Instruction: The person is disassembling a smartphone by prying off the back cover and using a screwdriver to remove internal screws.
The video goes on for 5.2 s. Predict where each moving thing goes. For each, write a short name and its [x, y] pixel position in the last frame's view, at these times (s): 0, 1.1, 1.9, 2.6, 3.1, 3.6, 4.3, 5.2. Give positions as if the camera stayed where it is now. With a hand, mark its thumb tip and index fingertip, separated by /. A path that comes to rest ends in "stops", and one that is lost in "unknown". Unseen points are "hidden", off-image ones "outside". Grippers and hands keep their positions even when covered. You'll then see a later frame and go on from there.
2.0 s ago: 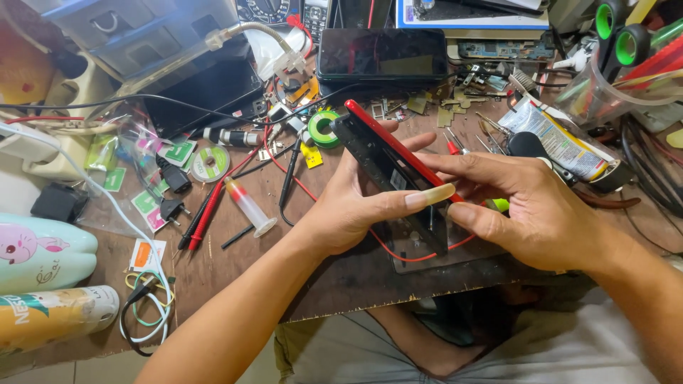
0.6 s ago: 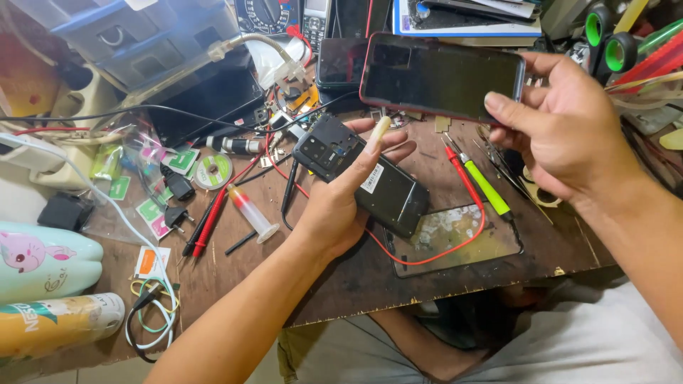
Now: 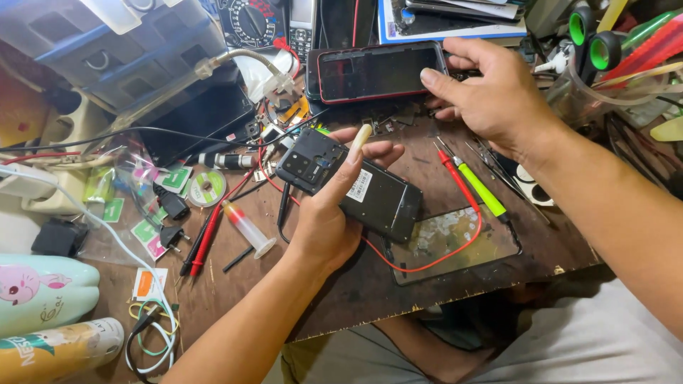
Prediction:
black smartphone with white label: [350, 186] [365, 169] [416, 156] [405, 186] stops
lime green screwdriver: [478, 187] [478, 187] [478, 187] [478, 187] [478, 187] [478, 187] [523, 155] [509, 166]
left hand: [355, 155]/[358, 133] [363, 174]/[352, 116] [359, 163]/[337, 98] [401, 195]/[369, 137] [399, 223]/[379, 172] stops
right hand: [427, 78]/[442, 42] [469, 165]/[471, 150] [464, 200]/[455, 125] [446, 226]/[429, 139] [511, 167]/[507, 147] [509, 198]/[523, 191] [535, 156]/[548, 147] [510, 171]/[530, 129]

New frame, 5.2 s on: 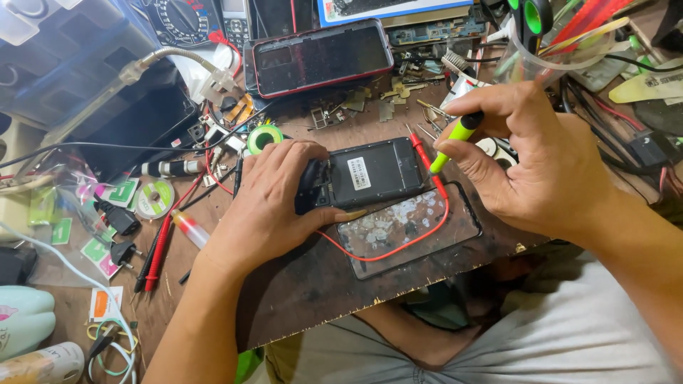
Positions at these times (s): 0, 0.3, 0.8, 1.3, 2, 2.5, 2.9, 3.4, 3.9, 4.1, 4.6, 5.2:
lime green screwdriver: [449, 147] [447, 146] [445, 148] [438, 156] [431, 148] [432, 158] [436, 145] [430, 153] [427, 154] [430, 153] [426, 152] [423, 152]
right hand: [449, 153]/[464, 106] [448, 150]/[462, 105] [443, 150]/[458, 105] [443, 138]/[433, 126] [441, 143]/[430, 108] [438, 140]/[432, 117] [453, 118]/[438, 90] [436, 158]/[426, 119] [439, 139]/[420, 109] [427, 165]/[422, 121] [440, 138]/[421, 108] [432, 139]/[417, 107]

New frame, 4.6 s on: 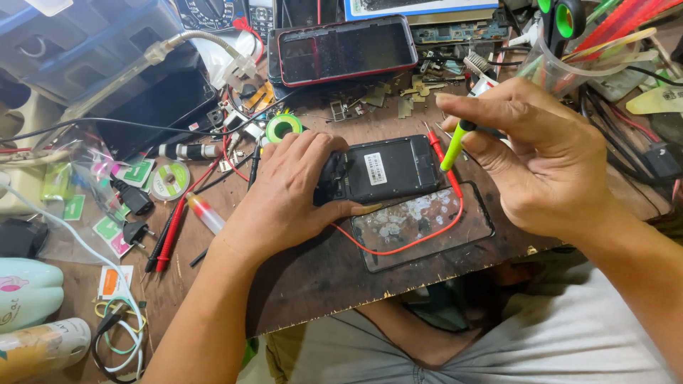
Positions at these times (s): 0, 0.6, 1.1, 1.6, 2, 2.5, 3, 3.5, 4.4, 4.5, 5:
lime green screwdriver: [454, 147] [453, 147] [452, 146] [458, 137] [486, 100] [458, 60] [415, 92] [415, 93] [471, 83] [478, 89] [470, 92]
left hand: [363, 208]/[342, 157] [364, 208]/[341, 158] [364, 208]/[341, 158] [366, 209]/[339, 160] [368, 213]/[339, 160] [375, 188]/[347, 129] [384, 206]/[350, 146] [382, 204]/[355, 146] [385, 209]/[346, 157] [385, 214]/[350, 162] [380, 209]/[350, 161]
right hand: [465, 136]/[449, 105] [457, 136]/[447, 102] [440, 161]/[444, 112] [455, 134]/[457, 94] [479, 95]/[513, 49] [466, 41]/[517, 19] [414, 83]/[443, 61] [415, 84]/[440, 65] [467, 69]/[522, 29] [471, 71]/[526, 36] [463, 79]/[504, 45]

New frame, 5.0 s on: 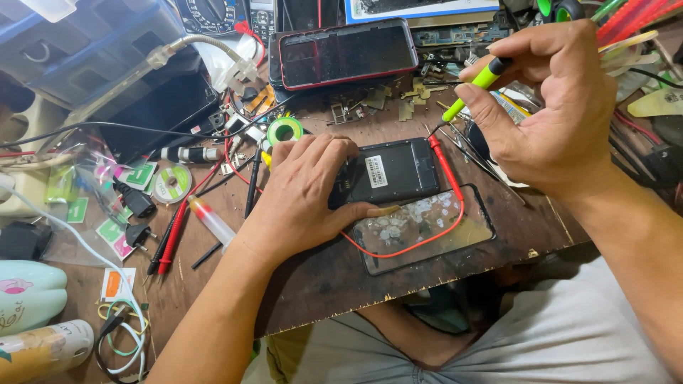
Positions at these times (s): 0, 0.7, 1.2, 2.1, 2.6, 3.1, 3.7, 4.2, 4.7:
lime green screwdriver: [471, 94] [459, 108] [450, 122] [440, 92] [446, 101] [444, 93] stops
right hand: [463, 81]/[504, 47] [455, 103]/[497, 70] [445, 125]/[485, 108] [445, 53]/[442, 43] [435, 66]/[456, 61] [440, 72]/[434, 47] [434, 82]/[429, 49] [445, 63]/[431, 37] [426, 92]/[431, 46]

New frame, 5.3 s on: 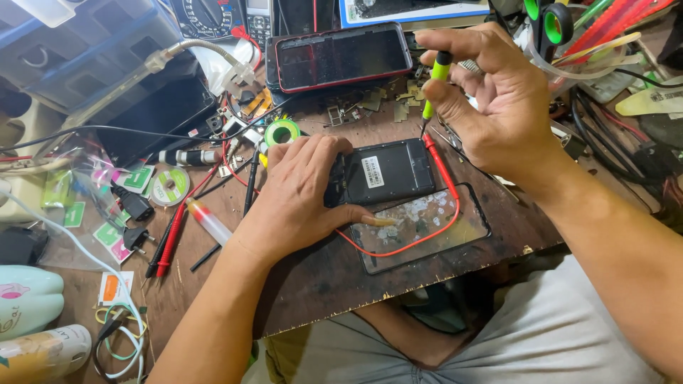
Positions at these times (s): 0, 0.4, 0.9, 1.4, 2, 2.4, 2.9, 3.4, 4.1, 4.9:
lime green screwdriver: [434, 90] [435, 93] [435, 89] [440, 81] [439, 74] [409, 94] [404, 98] [410, 91] [455, 109] [448, 118]
left hand: [377, 221]/[347, 160] [357, 230]/[329, 161] [358, 227]/[328, 164] [357, 228]/[329, 162] [364, 219]/[328, 155] [374, 220]/[344, 151] [381, 222]/[350, 161] [386, 215]/[348, 165] [380, 212]/[346, 162] [378, 212]/[346, 162]
right hand: [425, 83]/[424, 45] [423, 89]/[428, 48] [443, 68]/[431, 34] [431, 81]/[440, 25] [432, 66]/[469, 31] [400, 94]/[432, 61] [395, 95]/[424, 65] [401, 89]/[431, 58] [439, 109]/[480, 59] [430, 122]/[470, 73]

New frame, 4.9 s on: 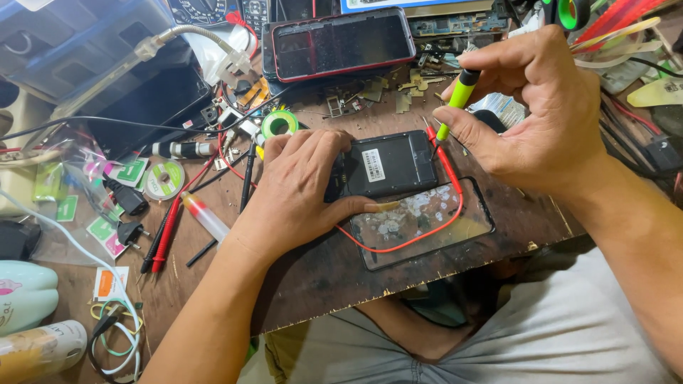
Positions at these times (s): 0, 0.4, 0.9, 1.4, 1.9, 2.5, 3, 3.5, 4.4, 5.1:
lime green screwdriver: [454, 109] [459, 106] [455, 122] [450, 122] [458, 124] [463, 115] [452, 127] [460, 113] [454, 122] [454, 119]
right hand: [433, 113]/[478, 60] [435, 110]/[494, 59] [451, 100]/[494, 85] [465, 87]/[479, 78] [469, 102]/[480, 80] [478, 100]/[473, 70] [460, 99]/[457, 78] [477, 82]/[463, 56] [461, 102]/[461, 73] [466, 97]/[458, 65]

